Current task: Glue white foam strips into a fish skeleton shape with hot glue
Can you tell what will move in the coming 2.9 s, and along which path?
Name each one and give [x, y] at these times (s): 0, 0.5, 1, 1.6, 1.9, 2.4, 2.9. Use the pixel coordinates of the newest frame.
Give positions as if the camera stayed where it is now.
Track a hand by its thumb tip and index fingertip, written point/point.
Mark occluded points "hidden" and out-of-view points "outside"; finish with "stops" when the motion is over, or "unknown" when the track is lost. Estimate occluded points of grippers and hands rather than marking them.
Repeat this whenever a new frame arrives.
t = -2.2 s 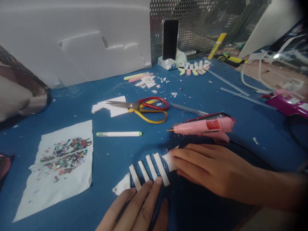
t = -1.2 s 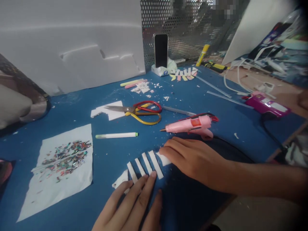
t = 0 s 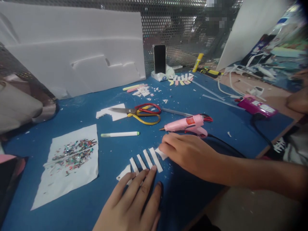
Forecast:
left hand: [158, 204]/[160, 187] [159, 203]/[160, 186] [158, 203]/[160, 187] [158, 202]/[159, 186] [157, 200]/[158, 185] stops
right hand: [171, 148]/[168, 154] [171, 149]/[165, 152] [171, 150]/[164, 151] [167, 161]/[163, 150] [166, 159]/[164, 148] [165, 157]/[164, 147] [166, 158]/[163, 145]

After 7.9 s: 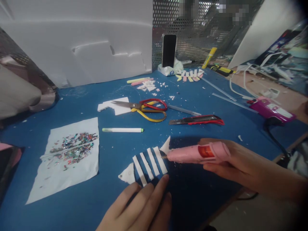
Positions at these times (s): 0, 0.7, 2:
pink hot glue gun: [200, 154] [202, 157] [202, 161]
right hand: [205, 168]/[186, 152] [207, 171]/[200, 166] [205, 172]/[212, 173]

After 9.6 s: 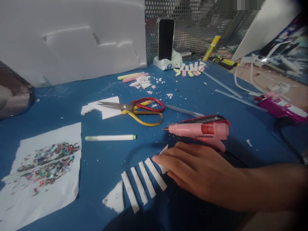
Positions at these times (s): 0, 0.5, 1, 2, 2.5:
right hand: [173, 167]/[158, 162] [174, 167]/[157, 160] [186, 191]/[178, 186] [177, 185]/[167, 160] [176, 182]/[167, 160]

